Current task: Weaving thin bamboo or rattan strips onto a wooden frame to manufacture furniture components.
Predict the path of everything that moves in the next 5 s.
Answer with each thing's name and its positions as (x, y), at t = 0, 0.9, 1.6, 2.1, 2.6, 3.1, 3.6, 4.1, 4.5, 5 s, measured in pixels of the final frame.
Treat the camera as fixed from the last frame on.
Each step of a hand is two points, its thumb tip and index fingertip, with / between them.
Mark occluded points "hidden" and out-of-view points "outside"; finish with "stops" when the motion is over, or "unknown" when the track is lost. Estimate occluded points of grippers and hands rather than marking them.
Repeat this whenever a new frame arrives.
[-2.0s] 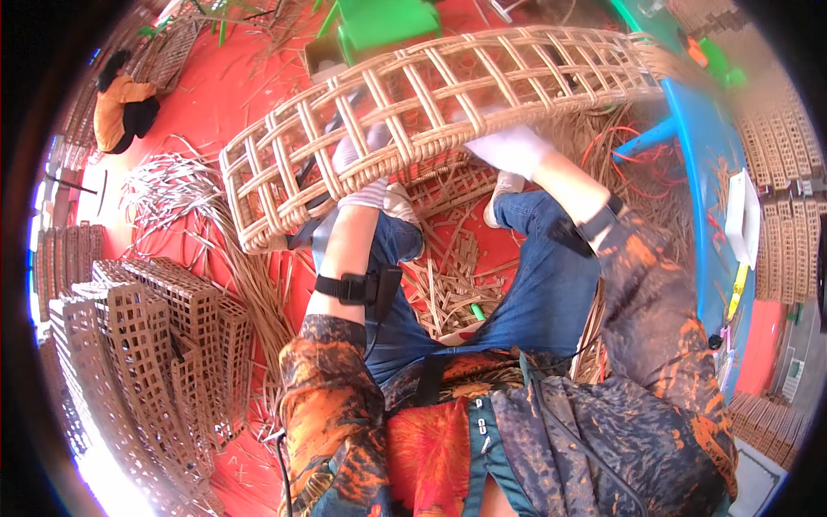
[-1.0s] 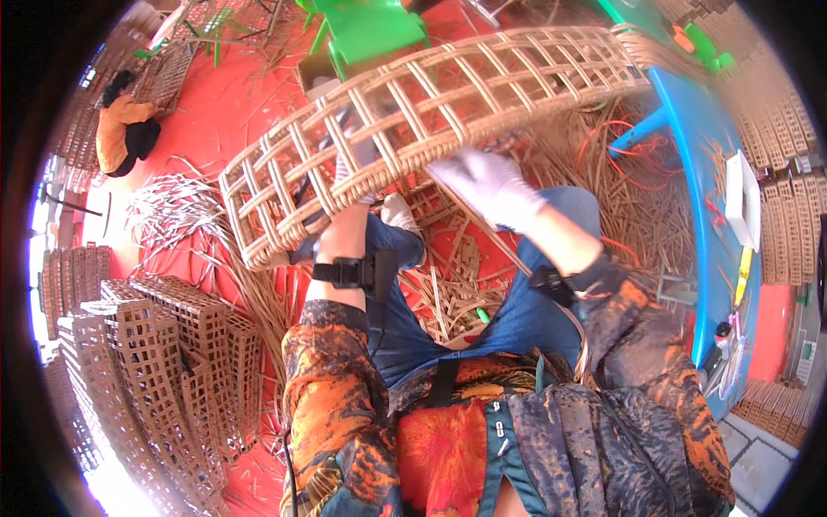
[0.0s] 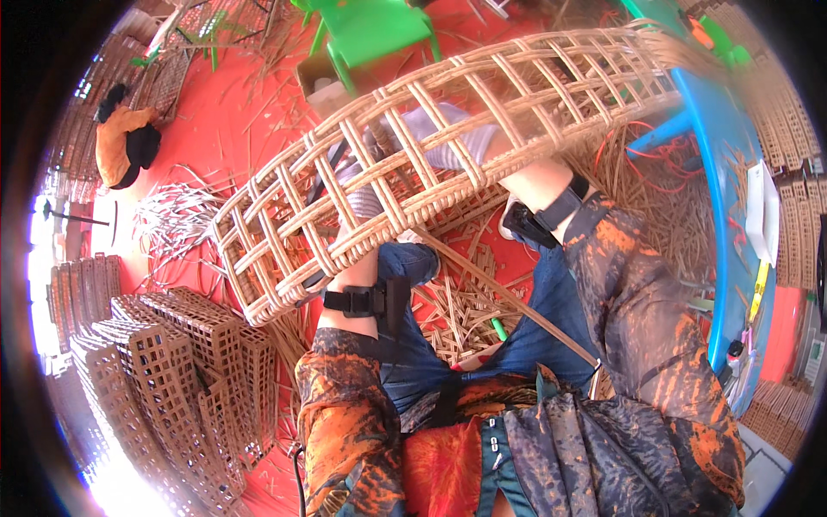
woven rattan lattice furniture frame: (426, 162) (427, 153) (409, 160) (428, 155) (425, 157) (424, 155) (421, 159) (440, 151) (406, 164) (419, 172)
long thin tan rattan strip: (504, 293) (553, 296) (514, 269) (534, 229) (532, 274) (508, 291) (520, 306) (536, 264) (534, 338) (537, 303)
left hand: (362, 232)/(359, 214) (381, 138)/(374, 129) (374, 156)/(360, 150) (410, 138)/(396, 142) (398, 147)/(390, 147) (383, 143)/(378, 144) (393, 147)/(385, 146) (415, 143)/(402, 138) (377, 153)/(370, 150) (378, 153)/(371, 150)
right hand: (454, 159)/(436, 138) (673, 344)/(680, 328) (417, 173)/(418, 158) (643, 385)/(647, 386) (624, 399)/(630, 398) (483, 144)/(474, 129) (466, 171)/(469, 159) (658, 380)/(666, 378) (502, 159)/(491, 145) (435, 158)/(433, 150)

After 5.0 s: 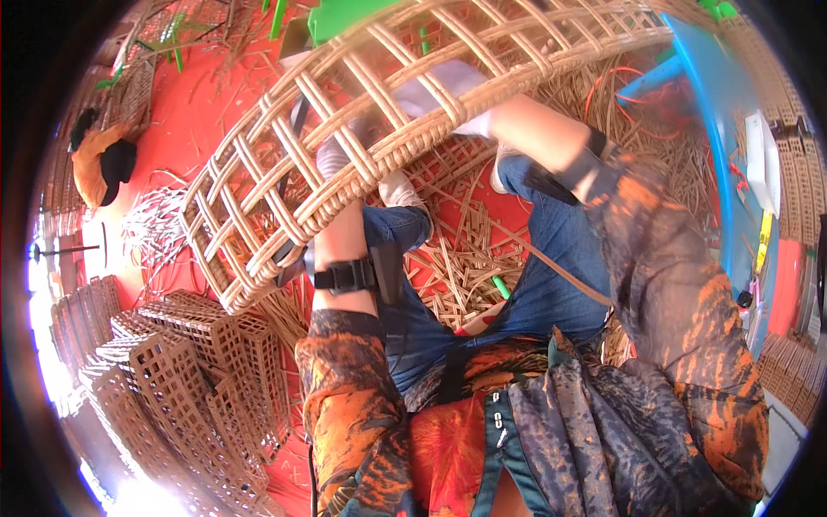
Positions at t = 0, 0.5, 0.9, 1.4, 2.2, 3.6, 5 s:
woven rattan lattice furniture frame: (401, 129) (417, 99) (403, 96) (420, 113) (397, 118) (391, 94) (392, 94)
long thin tan rattan strip: (543, 258) (488, 214) (499, 273) (501, 268) (523, 264) (462, 269) (374, 62)
left hand: (353, 115)/(346, 113) (371, 107)/(366, 107) (344, 153)/(339, 147) (336, 138)/(324, 130) (333, 120)/(333, 118) (349, 86)/(350, 90) (237, 177)/(245, 171)
right hand: (414, 110)/(412, 102) (534, 295)/(537, 282) (612, 150)/(656, 81) (548, 67)/(557, 5) (496, 17)/outside outside (401, 79)/(412, 97)

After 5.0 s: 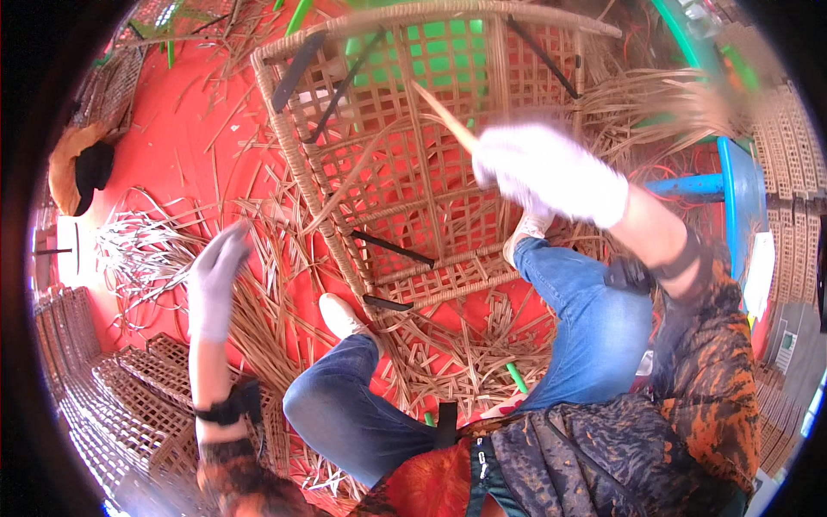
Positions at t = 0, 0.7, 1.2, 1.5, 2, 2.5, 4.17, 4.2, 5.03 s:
long thin tan rattan strip: (452, 125) (507, 259) (418, 236) (412, 177) (448, 340) (455, 177) (488, 185) (499, 190) (463, 176)
left hand: (231, 244)/(237, 231) (392, 115)/(408, 116) (401, 148)/(410, 153) (396, 86)/(396, 91) (384, 91)/(390, 101) (389, 99)/(390, 113) (414, 102)/(382, 99) (408, 103)/(382, 100) (395, 102)/(401, 110)
right hand: (491, 160)/(496, 184) (694, 234)/(699, 228) (401, 96)/(398, 109) (395, 124)/(404, 127) (384, 49)/(386, 59) (398, 89)/(386, 86) (565, 266)/(579, 259) (598, 268)/(611, 263) (449, 90)/(440, 79)

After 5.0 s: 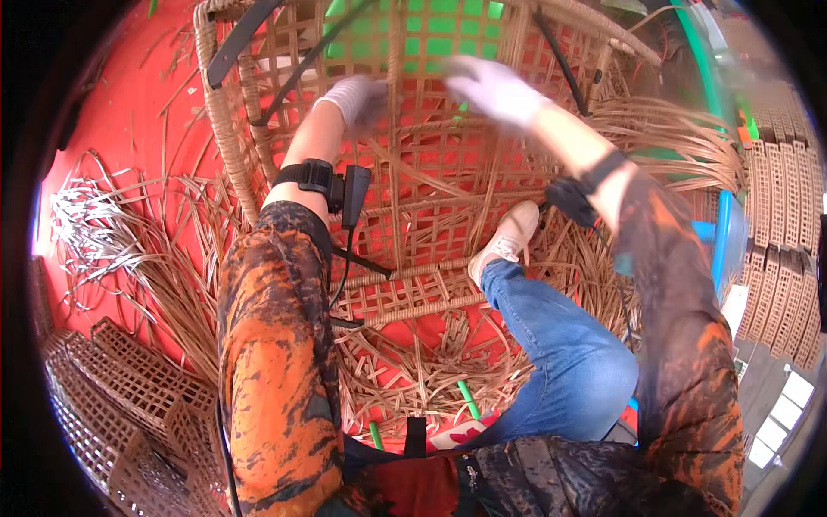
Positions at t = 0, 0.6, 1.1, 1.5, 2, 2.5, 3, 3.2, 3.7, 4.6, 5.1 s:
long thin tan rattan strip: (446, 187) (424, 119) (450, 310) (582, 203) (453, 219) (430, 213) (436, 222) (440, 221) (419, 280) (579, 182) (436, 205)
left hand: (382, 87)/(387, 98) (363, 79)/(376, 93) (402, 91)/(392, 89) (401, 92)/(387, 93) (381, 99)/(372, 112) (387, 100)/(374, 116) (375, 95)/(361, 108) (361, 86)/(353, 104) (407, 110)/(384, 109) (393, 98)/(385, 102) (377, 116)/(376, 104)
right hand: (453, 86)/(443, 69) (438, 147)/(454, 155) (518, 463)/(543, 432) (738, 329)/(721, 349) (470, 100)/(465, 83) (396, 99)/(388, 95) (392, 100)/(382, 95) (393, 95)/(401, 96) (455, 429)/(458, 414) (759, 285)/(743, 314) (534, 141)/(530, 126)

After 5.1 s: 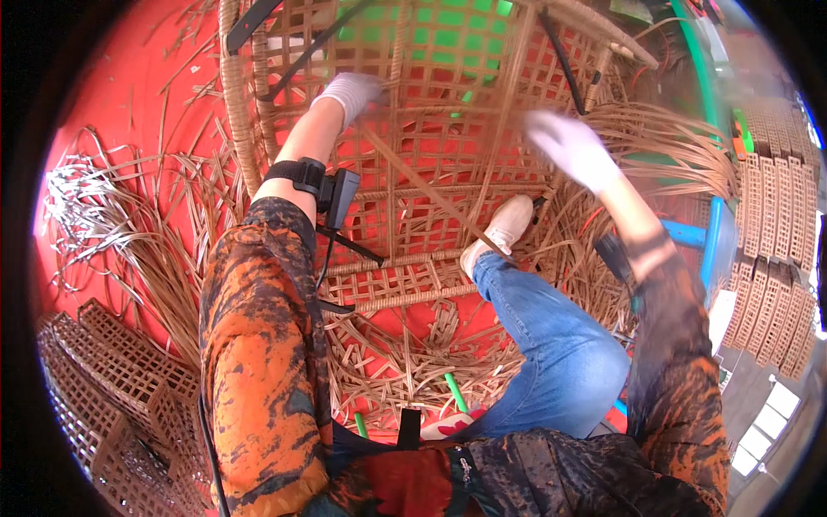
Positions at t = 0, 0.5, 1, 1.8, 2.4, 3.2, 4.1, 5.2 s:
long thin tan rattan strip: (433, 194) (425, 206) (408, 213) (421, 248) (491, 171) (438, 180) (435, 202) (381, 294)
left hand: (380, 102)/(380, 91) (385, 94)/(359, 102) (366, 102)/(362, 102) (418, 112)/(390, 92) (374, 99)/(377, 95) (365, 101)/(369, 98) (375, 107)/(366, 119) (379, 150)/(389, 147)
right hand: (536, 135)/(532, 120) (391, 93)/(381, 90) (399, 99)/(401, 101) (432, 411)/(433, 399) (457, 355)/(453, 334) (438, 96)/(429, 89) (394, 103)/(394, 95) (476, 377)/(473, 349)

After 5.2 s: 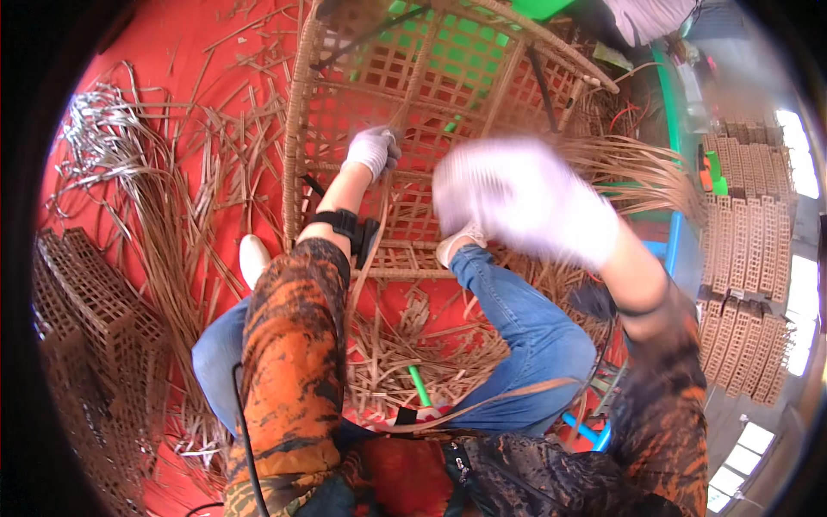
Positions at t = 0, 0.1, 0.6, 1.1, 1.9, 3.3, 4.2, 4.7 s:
long thin tan rattan strip: (368, 258) (374, 257) (381, 205) (384, 216) (384, 258) (387, 217) (400, 175) (457, 150)
left hand: (394, 131)/(402, 132) (389, 131)/(401, 133) (369, 134)/(374, 133) (398, 105)/(400, 108) (388, 111)/(385, 115) (401, 102)/(402, 106) (391, 121)/(392, 127) (369, 114)/(372, 119)
right hand: (470, 226)/(467, 219) (436, 101)/(435, 108) (412, 102)/(400, 111) (411, 122)/(400, 130) (389, 129)/(389, 136) (455, 105)/(445, 112) (402, 117)/(395, 115) (494, 180)/(493, 179)

